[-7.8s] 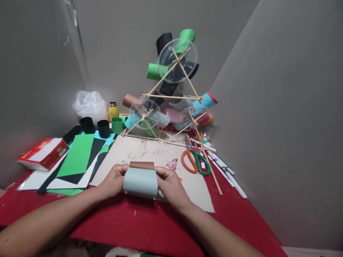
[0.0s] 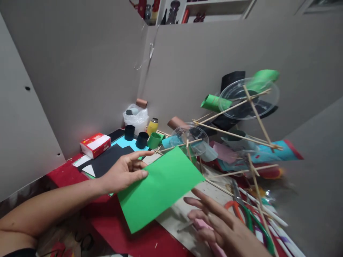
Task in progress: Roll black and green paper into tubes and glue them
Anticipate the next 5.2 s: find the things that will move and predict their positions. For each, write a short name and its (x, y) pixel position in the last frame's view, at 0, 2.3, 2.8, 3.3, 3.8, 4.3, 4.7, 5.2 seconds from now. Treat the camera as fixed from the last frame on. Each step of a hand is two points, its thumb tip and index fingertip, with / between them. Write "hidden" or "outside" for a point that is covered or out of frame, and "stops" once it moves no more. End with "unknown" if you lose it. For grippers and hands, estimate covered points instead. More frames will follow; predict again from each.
green paper sheet: (158, 187) (106, 141) stops
black paper rectangle: (110, 160) (125, 155) (124, 153) (129, 147) (190, 206) (200, 229) (165, 192) (173, 192)
pink hot glue gun: (206, 232) (206, 232) (206, 232) (206, 232) (206, 232) (206, 232) (206, 232) (204, 221)
left hand: (148, 174)/(153, 154) (113, 168)/(120, 161) (113, 161)/(117, 161) (119, 154)/(126, 151) (182, 200)/(181, 196) (174, 182)/(189, 181) (154, 173)/(164, 175) (159, 184)/(162, 184)

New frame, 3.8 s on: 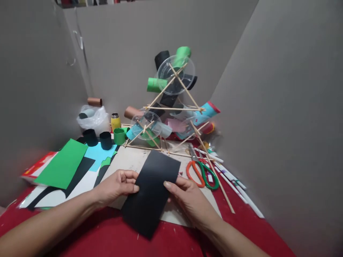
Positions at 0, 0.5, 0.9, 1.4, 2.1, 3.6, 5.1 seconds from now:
black paper rectangle: (151, 193) (160, 211) (135, 188) (142, 184) (144, 188) (148, 188) (150, 187)
pink hot glue gun: (179, 189) (179, 189) (179, 189) (177, 192) (209, 174) (213, 173) (213, 173)
left hand: (143, 191)/(145, 186) (136, 176)/(148, 170) (121, 174)/(132, 171) (128, 183)/(131, 181) (132, 194)/(136, 194) (144, 201)/(142, 209) (152, 197)/(148, 205)
right hand: (165, 183)/(160, 184) (177, 196)/(165, 193) (169, 200)/(160, 185) (185, 204)/(175, 189) (215, 183)/(206, 169) (164, 203)/(160, 207) (163, 199)/(167, 208)

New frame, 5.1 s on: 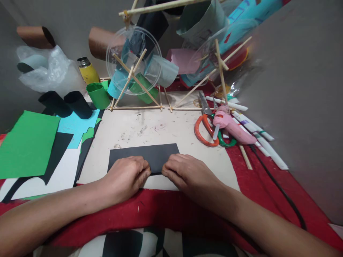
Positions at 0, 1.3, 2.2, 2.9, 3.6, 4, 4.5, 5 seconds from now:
left hand: (148, 171)/(144, 180) (147, 177)/(164, 174) (138, 179)/(150, 175) (127, 175)/(122, 181) (115, 175)/(110, 181) (103, 173)/(101, 179) (150, 236)/(155, 190) (148, 235)/(150, 183)
right hand: (162, 169)/(168, 178) (183, 166)/(189, 172) (171, 189)/(162, 174) (159, 190)/(149, 175) (158, 190)/(149, 175) (158, 190)/(150, 176) (162, 189)/(151, 176) (164, 191)/(151, 176)

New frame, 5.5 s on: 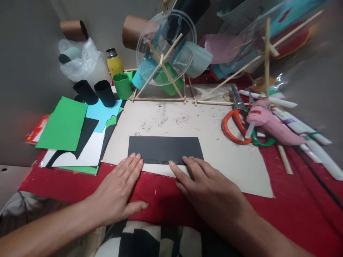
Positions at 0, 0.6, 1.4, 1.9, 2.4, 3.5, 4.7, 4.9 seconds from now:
black paper rectangle: (165, 150) (163, 150) (157, 141) (158, 145) (174, 158) (171, 159) (181, 134) (180, 133)
left hand: (146, 204)/(145, 162) (143, 203)/(140, 163) (151, 198)/(156, 159) (155, 204)/(157, 162) (157, 217)/(166, 176) (156, 148)/(154, 146) (141, 100)/(155, 111) (167, 128)/(172, 135)
right hand: (180, 177)/(171, 164) (196, 182)/(196, 164) (174, 174)/(171, 153) (210, 174)/(205, 161) (186, 191)/(183, 163) (192, 155)/(187, 142) (198, 126)/(200, 131) (192, 132)/(195, 136)

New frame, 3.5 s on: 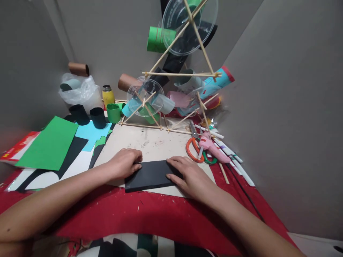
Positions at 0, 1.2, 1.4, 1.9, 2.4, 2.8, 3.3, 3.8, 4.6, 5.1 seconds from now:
black paper rectangle: (153, 176) (160, 154) (159, 154) (153, 160) (152, 152) (156, 161) (158, 163) (158, 170) (156, 166) (158, 171)
left hand: (141, 166)/(139, 165) (131, 127)/(142, 136) (150, 149)/(154, 155) (148, 151)/(149, 158) (148, 152)/(147, 153) (146, 156)/(155, 150) (142, 162)/(156, 155) (145, 171)/(158, 167) (154, 158)/(153, 162) (150, 157)/(150, 170)
right hand: (169, 172)/(165, 161) (170, 149)/(172, 153) (167, 153)/(169, 156) (168, 174)/(156, 169) (162, 169)/(157, 170) (162, 160)/(158, 171) (165, 161)/(163, 167) (166, 160)/(162, 167) (162, 161)/(167, 173) (158, 172)/(161, 171)

